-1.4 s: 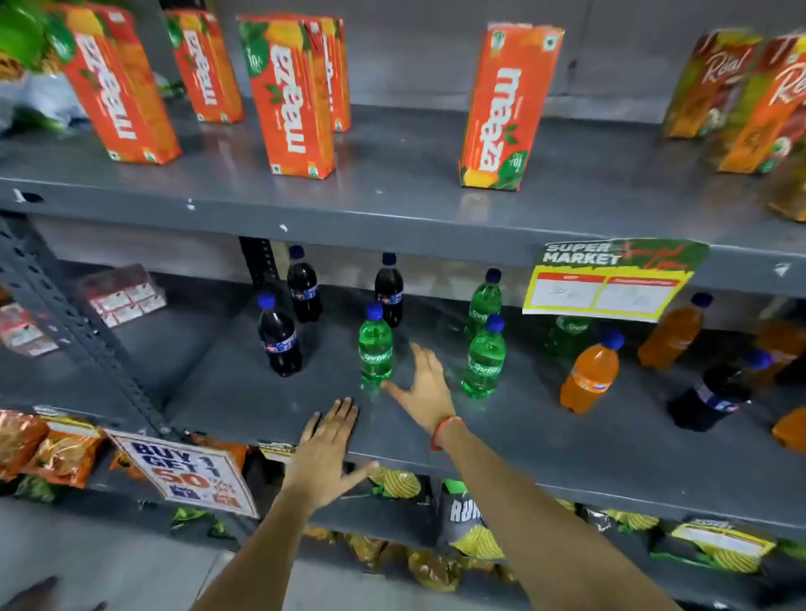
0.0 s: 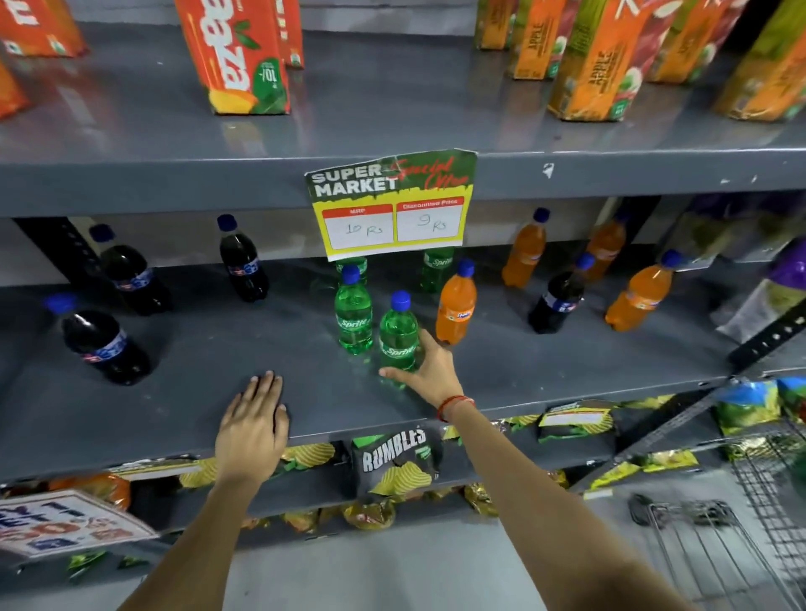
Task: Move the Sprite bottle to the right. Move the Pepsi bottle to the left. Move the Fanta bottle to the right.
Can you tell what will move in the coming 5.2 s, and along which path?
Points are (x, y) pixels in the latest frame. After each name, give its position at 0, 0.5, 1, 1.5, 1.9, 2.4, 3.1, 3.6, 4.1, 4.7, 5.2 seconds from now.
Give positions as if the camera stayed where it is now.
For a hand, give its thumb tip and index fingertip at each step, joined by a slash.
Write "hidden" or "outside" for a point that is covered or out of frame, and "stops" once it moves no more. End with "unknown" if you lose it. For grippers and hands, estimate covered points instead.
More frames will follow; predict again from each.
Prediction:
dark Pepsi bottle: (559, 297) (563, 293) (547, 328) (397, 381) (264, 341) (238, 321) stops
orange Fanta bottle: (456, 305) (456, 305) (456, 305) (456, 305) (456, 305) (456, 305) (456, 305) (456, 305) (457, 300) (557, 298) (564, 292)
left hand: (282, 405)/(275, 389) (285, 406)/(276, 391) (284, 407)/(275, 390) (276, 410)/(268, 391) (247, 415)/(239, 390) (243, 416)/(238, 390) (248, 413)/(241, 394) (430, 412)/(428, 397) (461, 405)/(446, 383) (464, 407)/(448, 385) (469, 403)/(448, 386)
right hand: (379, 371)/(402, 334) (529, 313)/(574, 297) (519, 343)/(551, 326) (370, 411)/(405, 381) (245, 373)/(283, 342) (215, 355)/(256, 314) (270, 375)/(292, 350) (465, 351)/(481, 336) (441, 326)/(457, 314) (533, 315)/(553, 308) (542, 314)/(564, 299)

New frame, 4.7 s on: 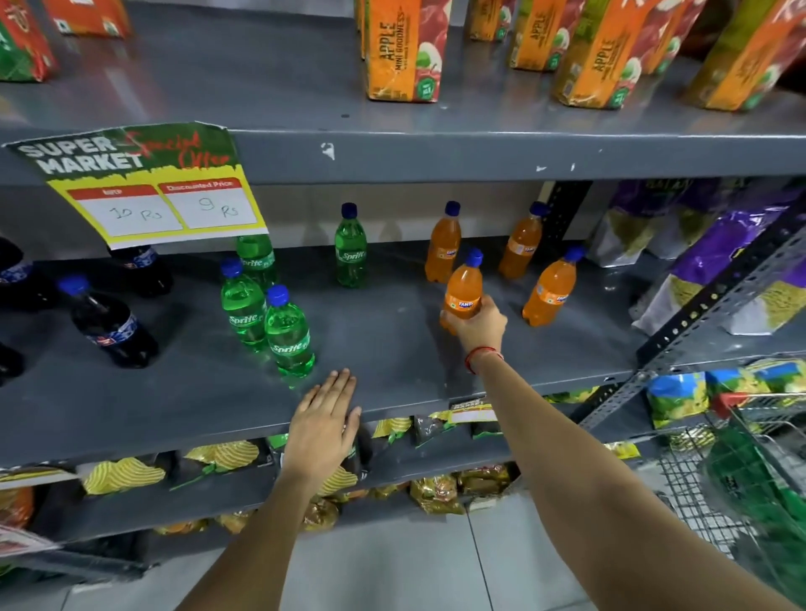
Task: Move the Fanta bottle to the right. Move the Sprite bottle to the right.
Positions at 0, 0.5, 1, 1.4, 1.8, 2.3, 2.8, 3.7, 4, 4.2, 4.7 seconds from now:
green Sprite bottle: (288, 334) (288, 334) (288, 334) (288, 334) (304, 325) (358, 293) (360, 299) stops
left hand: (357, 405)/(349, 383) (360, 401)/(350, 383) (359, 405)/(351, 382) (295, 415)/(285, 401) (293, 419)/(283, 398) (309, 423)/(293, 394) (308, 424)/(293, 394) (344, 417)/(324, 389) (344, 418)/(324, 387) (328, 417)/(313, 388) (161, 427)/(154, 419)
right hand: (440, 310)/(462, 302) (449, 309)/(475, 293) (452, 319)/(480, 306) (319, 362)/(347, 329) (290, 350)/(312, 326) (341, 323)/(367, 295) (347, 338)/(369, 315) (449, 317)/(474, 308) (450, 318)/(475, 309) (447, 330)/(475, 323) (220, 361)/(229, 345)

